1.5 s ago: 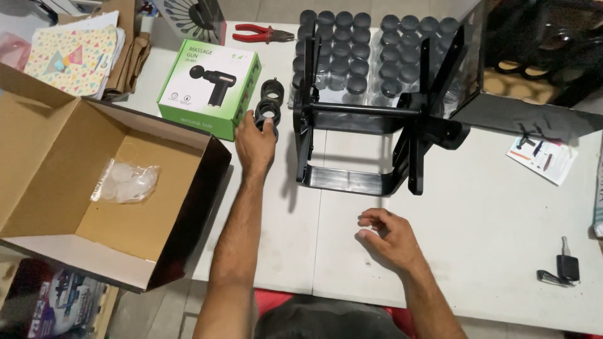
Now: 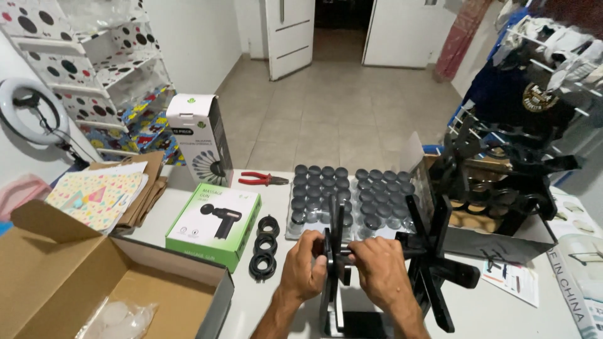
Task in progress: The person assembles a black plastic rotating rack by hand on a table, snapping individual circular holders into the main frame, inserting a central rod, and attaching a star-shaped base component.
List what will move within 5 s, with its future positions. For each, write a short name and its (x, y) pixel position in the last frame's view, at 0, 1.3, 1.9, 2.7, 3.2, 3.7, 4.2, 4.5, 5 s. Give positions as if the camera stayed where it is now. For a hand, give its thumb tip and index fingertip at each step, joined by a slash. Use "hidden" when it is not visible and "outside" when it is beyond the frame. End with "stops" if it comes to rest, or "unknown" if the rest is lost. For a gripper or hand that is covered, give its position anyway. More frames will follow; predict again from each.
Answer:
black six-armed star plate: (432, 259) (438, 263) (445, 267) (445, 277) (442, 270) (441, 263) (440, 265) (439, 256) (442, 262)
black central rod: (384, 251) (386, 253) (389, 258) (389, 267) (387, 261) stops
right hand: (350, 255)/(350, 250) (350, 256)/(352, 254) (351, 258)/(355, 257) (348, 264)/(354, 267) (349, 264)/(353, 254) (350, 263)/(355, 260) (346, 262)/(351, 259) (352, 265)/(354, 250) (345, 262)/(349, 253)

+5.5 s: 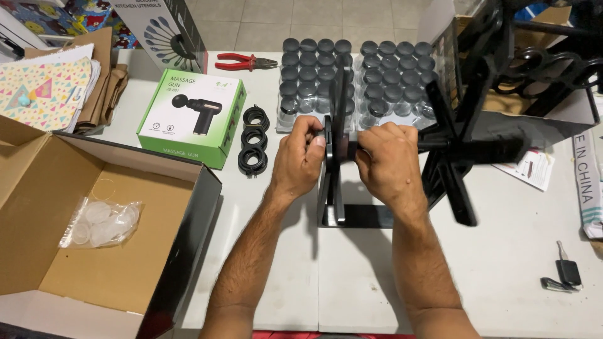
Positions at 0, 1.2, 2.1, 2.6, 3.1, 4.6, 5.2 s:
black six-armed star plate: (341, 143) (338, 168) (425, 268) (476, 134) (476, 141) (479, 156) (479, 158)
black six-armed star plate: (454, 146) (451, 149) (396, 140) (368, 149) (375, 157) (362, 167) (364, 166)
black central rod: (394, 146) (395, 159) (402, 205) (420, 139) (424, 148) (417, 160) (418, 160)
black U-shaped frame: (366, 205) (375, 214) (410, 219) (388, 143) (396, 136) hidden hidden
black U-shaped frame: hidden hidden (340, 221) (398, 206) (395, 227) (390, 238) (390, 238)
black round screw knob: (318, 138) (296, 172) (296, 172) (296, 172) (296, 172) hidden hidden
black round screw knob: hidden hidden hidden (345, 147) (349, 155) (338, 166) (342, 162)
left hand: (320, 140)/(320, 131) (302, 148)/(309, 119) (340, 153)/(345, 149) (341, 174)/(325, 172) (365, 171)/(356, 139) (343, 166)/(341, 156) (351, 166)/(339, 159)
right hand: (353, 153)/(355, 148) (354, 167)/(358, 171) outside/(445, 338) (578, 253)/(574, 257) (394, 161)/(392, 152) (366, 173)/(387, 173) (368, 171)/(385, 171)

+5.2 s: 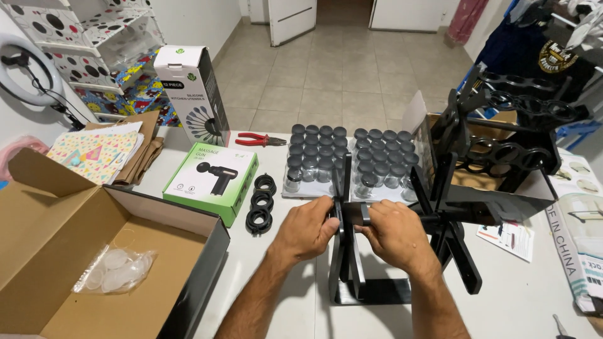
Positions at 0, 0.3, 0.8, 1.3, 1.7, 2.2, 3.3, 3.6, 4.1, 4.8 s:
black six-armed star plate: (443, 217) (438, 218) (434, 210) (432, 213) (431, 213) (430, 217) (420, 218) (419, 217) (416, 220) (427, 223)
black six-armed star plate: (351, 221) (345, 224) (342, 223) (342, 220) (338, 221) (340, 217) (334, 220) (332, 220) (329, 226) (346, 220)
black central rod: (396, 218) (390, 218) (385, 215) (385, 216) (384, 216) (384, 217) (376, 219) (374, 220) (371, 223) (385, 223)
black round screw knob: (332, 217) hidden hidden hidden hidden hidden hidden hidden (312, 223) (294, 223)
left hand: (338, 219)/(330, 215) (329, 209)/(325, 214) (322, 203)/(317, 221) (326, 203)/(320, 217) (324, 202)/(317, 219) (323, 202)/(317, 221) (319, 207)/(314, 232) (317, 207)/(309, 236) (310, 210)/(299, 238) (294, 242)/(284, 228)
right hand: (354, 226)/(370, 228) (361, 220)/(362, 223) (355, 213)/(350, 216) (354, 219)/(358, 214) (351, 222)/(356, 211) (352, 221)/(353, 215) (342, 224)/(349, 213) (342, 225)/(352, 220) (344, 228)/(353, 219) (358, 227)/(369, 220)

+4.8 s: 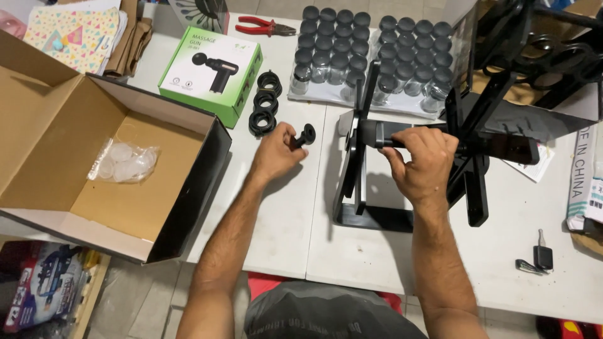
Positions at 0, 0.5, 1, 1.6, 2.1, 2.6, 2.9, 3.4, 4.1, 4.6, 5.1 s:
black six-armed star plate: (465, 146) (472, 144) (480, 145) (478, 146) (501, 150) (493, 149) (490, 148) (487, 144) (490, 146) (489, 148) (484, 146)
black six-armed star plate: (366, 137) (368, 136) (374, 137) (372, 141) (400, 128) (385, 139) (387, 141) (387, 140) (390, 139) (390, 145) (390, 158)
black central rod: (413, 143) (417, 142) (424, 142) (422, 146) (445, 142) (436, 144) (438, 146) (437, 144) (438, 148) (440, 151) hidden
black U-shaped frame: (396, 134) (398, 131) (406, 130) (409, 134) (425, 132) (421, 133) (420, 135) (420, 132) (421, 136) (423, 137) (419, 141)
black U-shaped frame: (382, 207) (386, 208) (389, 210) (393, 213) stops
left hand: (304, 156)/(294, 140) (313, 156)/(301, 131) (366, 163)/(353, 115) (361, 173)/(368, 102) (353, 158)/(359, 109) (371, 183)/(376, 119) (371, 175)/(374, 129) (370, 173)/(377, 130) (374, 175)/(379, 135) (375, 180)/(381, 142) (371, 172)/(372, 141)
right hand: (380, 145)/(393, 138) (379, 148)/(392, 135) (378, 148)/(389, 140) (387, 147)/(391, 146) (400, 141)/(413, 139) (388, 149)/(404, 147) (388, 149)/(409, 153) (385, 148)/(406, 153) (389, 151)/(393, 152) (381, 156)/(397, 161) (384, 166)/(403, 170)

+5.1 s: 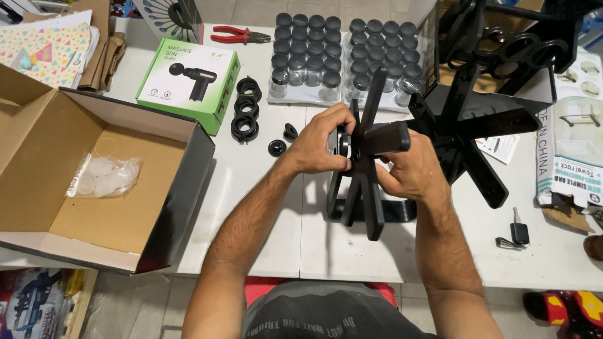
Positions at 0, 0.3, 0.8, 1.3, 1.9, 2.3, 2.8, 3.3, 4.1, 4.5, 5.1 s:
black six-armed star plate: (450, 132) (452, 129) (451, 132) (453, 138) (457, 144) (463, 146) (464, 155) (435, 163) (415, 167) (426, 167) (431, 138)
black six-armed star plate: (366, 151) (370, 160) (371, 160) (367, 163) (369, 156) (366, 149) (296, 118) (311, 179) (300, 204) stops
black central rod: hidden hidden hidden hidden (411, 156) (411, 154) (412, 155) (396, 157) (455, 147) (433, 145) (492, 159)
black U-shaped frame: (375, 202) (375, 201) (377, 201) (377, 203) (380, 208) (380, 208) (387, 207) (396, 211) (411, 203) (417, 197) (410, 198)
left hand: (349, 166)/(348, 135) (351, 163)/(348, 132) (356, 164)/(355, 123) (356, 163)/(364, 112) (371, 204)/(374, 103) (375, 196)/(363, 95) (288, 165)/(283, 57) (316, 216)/(309, 142) (298, 229)/(316, 186) (344, 202)/(346, 168) (352, 166)/(358, 158)
right hand: (361, 158)/(380, 161) (372, 163)/(381, 169) (376, 161)/(381, 162) (367, 167)/(377, 169) (371, 160)/(387, 166) (374, 162)/(383, 163) (373, 160)/(373, 144) (367, 160)/(362, 140) (449, 136)/(448, 129) (418, 133)/(418, 118) (495, 158)/(491, 151)

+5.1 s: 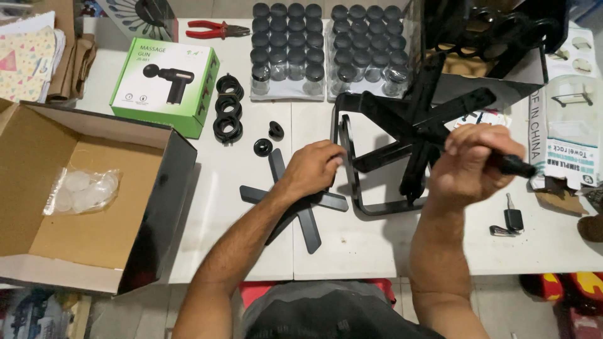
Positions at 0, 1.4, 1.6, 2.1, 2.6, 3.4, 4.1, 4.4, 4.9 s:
black six-armed star plate: (417, 130) (291, 182) (282, 190) (285, 193) stops
black central rod: (479, 151) (393, 172) (342, 213) (319, 233) (314, 242) stops
left hand: (341, 161)/(346, 152) (298, 214)/(304, 146) (293, 222)/(292, 160) (290, 200)/(282, 166) (305, 255)/(308, 216) (330, 305)/(344, 237) (306, 297)/(338, 223) (232, 282)/(293, 215) (283, 205)/(270, 182)
right hand: (483, 147)/(479, 139) (383, 172)/(394, 143) (335, 212)/(337, 173) (310, 223)/(312, 187) (321, 230)/(317, 215) (310, 233)/(314, 233) (310, 233)/(314, 233) (325, 247)/(328, 245) (419, 180)/(449, 156)

